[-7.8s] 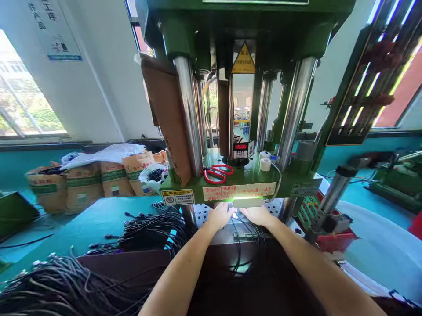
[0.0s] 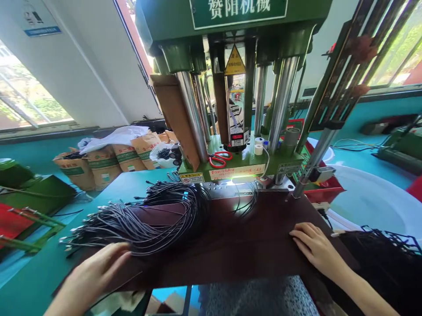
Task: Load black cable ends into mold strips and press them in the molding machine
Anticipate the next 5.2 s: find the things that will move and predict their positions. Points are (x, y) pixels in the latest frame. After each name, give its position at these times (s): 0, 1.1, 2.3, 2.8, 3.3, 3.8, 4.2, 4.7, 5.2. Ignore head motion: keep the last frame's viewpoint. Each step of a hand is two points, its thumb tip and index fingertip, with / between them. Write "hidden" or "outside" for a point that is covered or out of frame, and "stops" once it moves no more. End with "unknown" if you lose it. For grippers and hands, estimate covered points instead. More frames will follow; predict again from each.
single black cable: (119, 286) hidden outside outside outside outside outside hidden hidden
left hand: (130, 257)/(134, 253) (241, 202)/(241, 197) outside unknown
right hand: (296, 237)/(291, 235) (303, 230)/(302, 227) unknown

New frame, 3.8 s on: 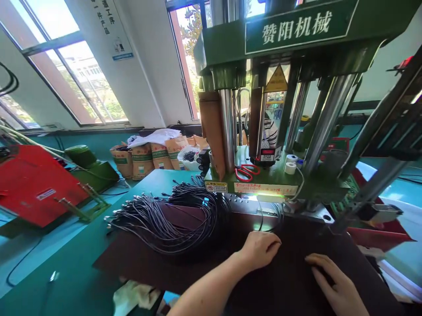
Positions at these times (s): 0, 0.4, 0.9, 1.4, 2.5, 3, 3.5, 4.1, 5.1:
left hand: (279, 245)/(285, 246) (279, 250)/(283, 251) (279, 250)/(282, 252) stops

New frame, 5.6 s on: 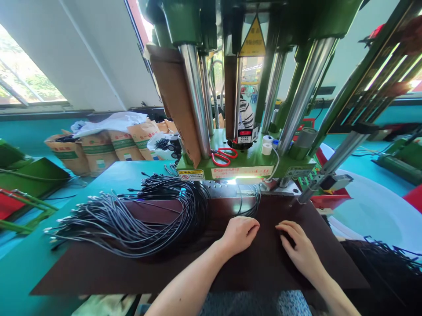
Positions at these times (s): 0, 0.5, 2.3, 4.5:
small bunch of black cables: (249, 202) (249, 202) (242, 190) (254, 197)
left hand: (258, 227)/(261, 228) (255, 225)/(260, 226) (245, 180)/(242, 182) (260, 185)/(262, 191)
right hand: (282, 235)/(276, 228) (273, 198)/(272, 189) (256, 182)/(253, 188) (261, 156)/(259, 158)

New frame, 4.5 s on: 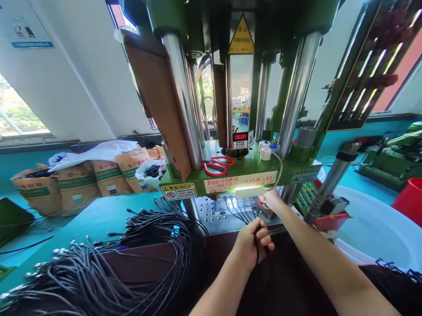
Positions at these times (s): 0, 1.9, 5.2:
large bundle of black cables with metal plugs: (115, 294) outside outside
metal mold strip: (277, 230) (213, 232) hidden
left hand: (261, 216)/(264, 224) (125, 296)/(121, 305) unknown
right hand: (257, 181)/(254, 183) (219, 229)/(217, 226) unknown

